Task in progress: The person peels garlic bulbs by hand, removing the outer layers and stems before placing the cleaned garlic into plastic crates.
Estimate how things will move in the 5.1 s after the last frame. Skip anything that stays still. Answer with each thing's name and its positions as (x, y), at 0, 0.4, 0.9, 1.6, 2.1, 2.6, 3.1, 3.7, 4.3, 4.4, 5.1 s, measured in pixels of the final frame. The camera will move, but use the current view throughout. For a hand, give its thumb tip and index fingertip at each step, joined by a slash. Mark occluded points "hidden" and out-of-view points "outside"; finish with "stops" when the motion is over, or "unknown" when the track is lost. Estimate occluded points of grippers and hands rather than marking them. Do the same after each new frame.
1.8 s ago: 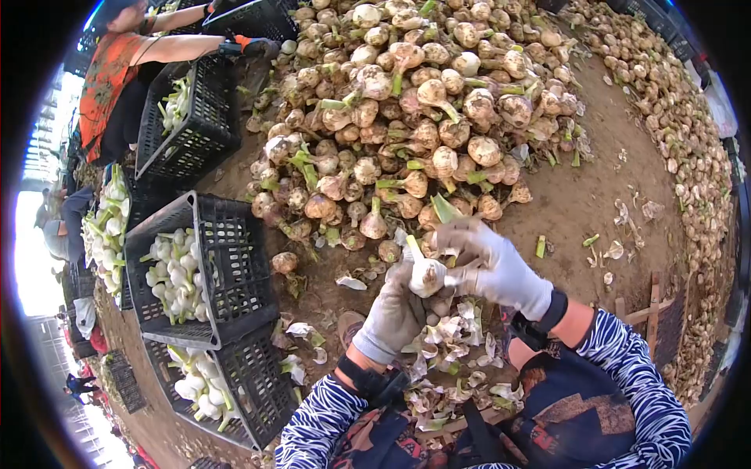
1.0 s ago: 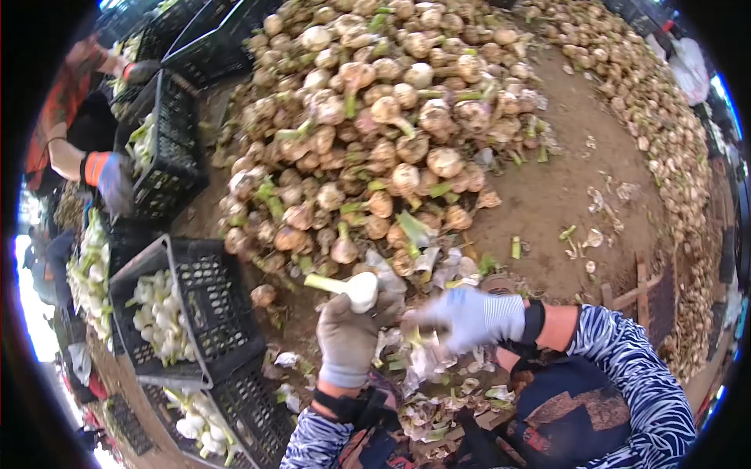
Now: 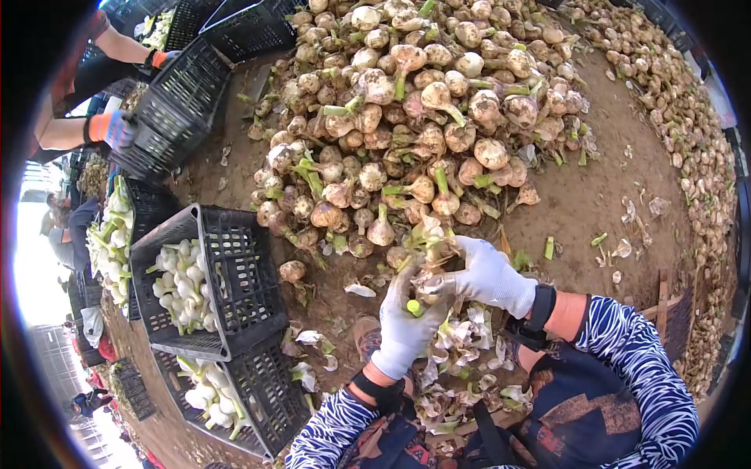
garlic bulb with stem: (420, 319) (425, 330) (419, 324) (410, 331) (410, 303) (405, 330) (431, 354) (446, 355) (413, 308) (400, 305) (204, 397)
garlic bulb with stem: (429, 279) (431, 293) (427, 288) (423, 292) (412, 264) (412, 291) (461, 328) (476, 335) (458, 270) (467, 267) (193, 378)
left hand: (446, 294)/(423, 264) (432, 306)/(425, 276) (445, 301)/(421, 269) (393, 278)/(442, 288) (391, 265)/(409, 260) (380, 282)/(426, 279) (447, 337)/(462, 306) (473, 352)/(482, 324) (395, 269)/(418, 269) (380, 266)/(411, 270) (203, 381)/(181, 370)
right hand: (428, 281)/(430, 255) (451, 273)/(441, 263) (441, 281)/(433, 269) (449, 272)/(444, 265) (438, 279)/(430, 266) (449, 271)/(441, 272) (444, 263)/(425, 238) (426, 291)/(416, 273) (480, 280)/(451, 241) (498, 275)/(456, 239) (439, 321)/(430, 291)

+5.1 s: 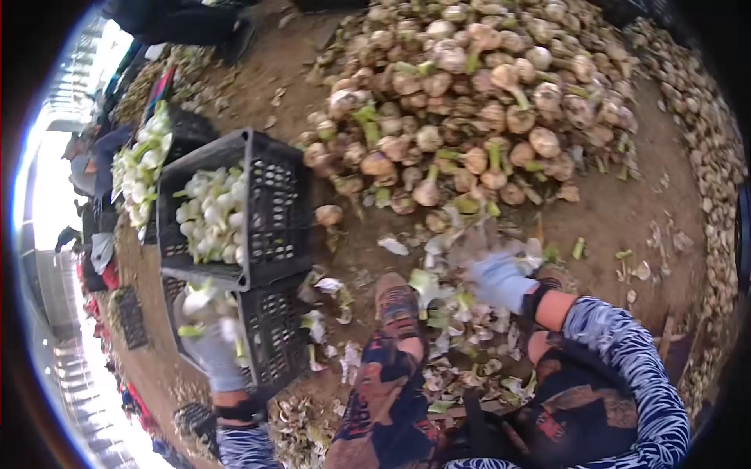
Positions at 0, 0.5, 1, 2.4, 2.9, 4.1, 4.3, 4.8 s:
garlic bulb with stem: (437, 220) (437, 220) (436, 218) (463, 243) (465, 243) (451, 262) (449, 268) (464, 279)
left hand: (215, 308)/(194, 293) (316, 176)/(318, 160) (446, 243)/(454, 221) (483, 258)/(460, 223) (486, 261)/(464, 224) (445, 223)/(468, 250) (441, 225)/(468, 256) (471, 245)/(488, 267)
right hand: (468, 291)/(464, 260) (467, 284)/(454, 264) (468, 298)/(468, 280) (490, 231)/(479, 223) (491, 232)/(479, 228) (481, 277)/(468, 273) (495, 257)/(480, 261) (496, 255)/(490, 210)

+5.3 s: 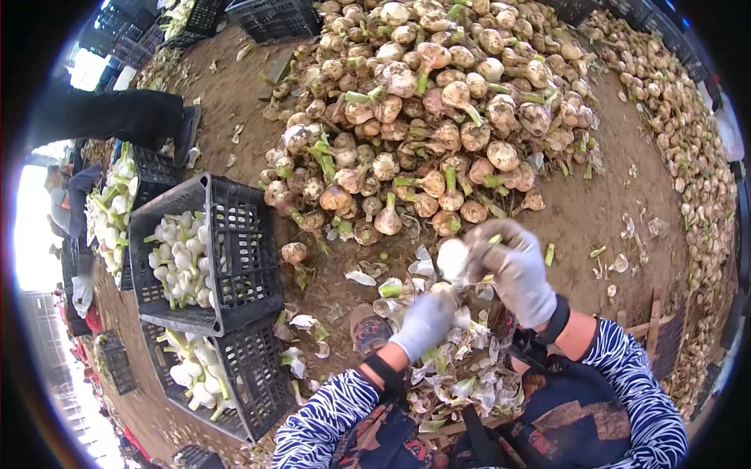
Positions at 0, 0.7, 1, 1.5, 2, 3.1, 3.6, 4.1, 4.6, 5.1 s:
garlic bulb with stem: (455, 258) (199, 273) hidden hidden hidden hidden hidden hidden hidden hidden
garlic bulb with thick green stem: (446, 223) (446, 223) (431, 250) (426, 271) (409, 261) (425, 285) (414, 282) (471, 336) (437, 261) (355, 269)
left hand: (448, 310)/(442, 308) (180, 278)/(202, 249) (317, 259)/(298, 225) (454, 282)/(418, 246) (385, 245)/(429, 246) (405, 260)/(427, 275) (391, 259)/(419, 276) (473, 328)/(483, 322) (427, 281)/(434, 293) (374, 268)/(356, 240)
right hand: (478, 246)/(476, 240) (457, 237)/(460, 214) (450, 234)/(447, 227) (436, 250)/(430, 249) (453, 258)/(435, 244) (428, 304)/(431, 265) (437, 291)/(429, 265) (429, 266)/(412, 256) (454, 257)/(449, 241) (413, 258)/(399, 241)

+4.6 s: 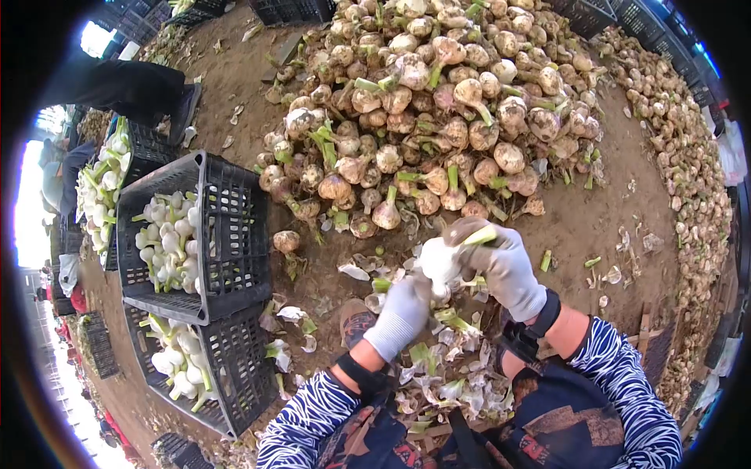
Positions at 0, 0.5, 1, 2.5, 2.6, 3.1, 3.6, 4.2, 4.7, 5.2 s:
garlic bulb with thick green stem: (439, 259) (356, 262) (204, 352) hidden hidden hidden hidden hidden hidden hidden
garlic bulb with leafy stem: (436, 296) (436, 296) (409, 282) (424, 275) (424, 267) (413, 269) (405, 278) (412, 307) (409, 277) (394, 286)
left hand: (425, 279)/(431, 291) (378, 261)/(359, 231) (220, 321)/(182, 304) (405, 278)/(419, 250) (422, 276)/(413, 229) (390, 261)/(426, 263) (379, 253)/(411, 251) (415, 288)/(417, 263) (391, 248)/(415, 241) (382, 262)/(393, 232)
right hand: (461, 255)/(456, 238) (421, 253)/(405, 235) (428, 279)/(428, 271) (460, 267)/(446, 249) (460, 271)/(443, 252) (441, 258)/(436, 255) (437, 292)/(424, 290) (451, 266)/(438, 229) (427, 299)/(428, 284) (440, 286)/(433, 243)

